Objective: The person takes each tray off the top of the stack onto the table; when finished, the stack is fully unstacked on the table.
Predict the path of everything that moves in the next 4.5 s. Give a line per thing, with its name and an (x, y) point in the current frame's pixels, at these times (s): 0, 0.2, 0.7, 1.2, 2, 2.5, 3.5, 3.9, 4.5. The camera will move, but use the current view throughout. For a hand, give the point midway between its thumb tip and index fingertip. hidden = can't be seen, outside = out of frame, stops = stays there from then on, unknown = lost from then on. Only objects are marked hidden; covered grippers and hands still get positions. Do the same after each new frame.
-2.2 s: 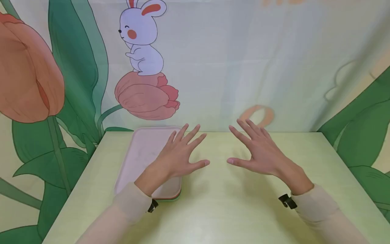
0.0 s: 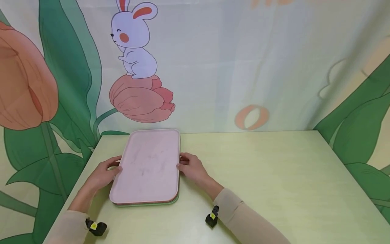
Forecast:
pale pink tray: (149, 165) (149, 165) (161, 166) (185, 162) (190, 163) (189, 163) (189, 162) (188, 161) (176, 157)
orange tray: (145, 203) (145, 204) (157, 206) (183, 202) (189, 201) (189, 201) (189, 165) stops
light green tray: (145, 206) (145, 206) (157, 209) (183, 204) (189, 204) stops
left hand: (128, 159) (129, 159) (139, 160) (160, 155) (166, 157) (165, 157) (164, 155) (164, 152) (151, 152)
right hand: (179, 157) (180, 157) (191, 157) (213, 155) (216, 156) stops

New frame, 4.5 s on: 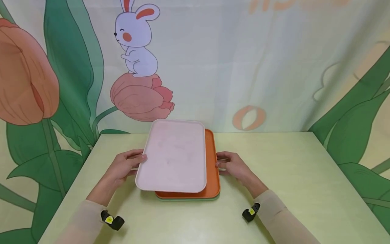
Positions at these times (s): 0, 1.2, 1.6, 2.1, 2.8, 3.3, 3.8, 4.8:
pale pink tray: (175, 155) (122, 163) (125, 164) stops
orange tray: (210, 166) (210, 166) (210, 166) (210, 166) (210, 166) (210, 166) (210, 166) (183, 161)
left hand: (150, 150) (103, 159) (104, 161) (102, 163) (118, 157) (156, 154) (159, 155) (159, 156)

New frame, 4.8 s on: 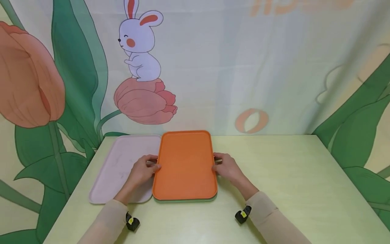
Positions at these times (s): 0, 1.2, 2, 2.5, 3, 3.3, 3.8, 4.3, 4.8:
orange tray: (185, 164) (185, 162) (215, 155) (245, 160) (247, 164) (245, 165) stops
right hand: (211, 157) (210, 153) (239, 152) (264, 155) (265, 157) (264, 158) (264, 159) (249, 150) (214, 155)

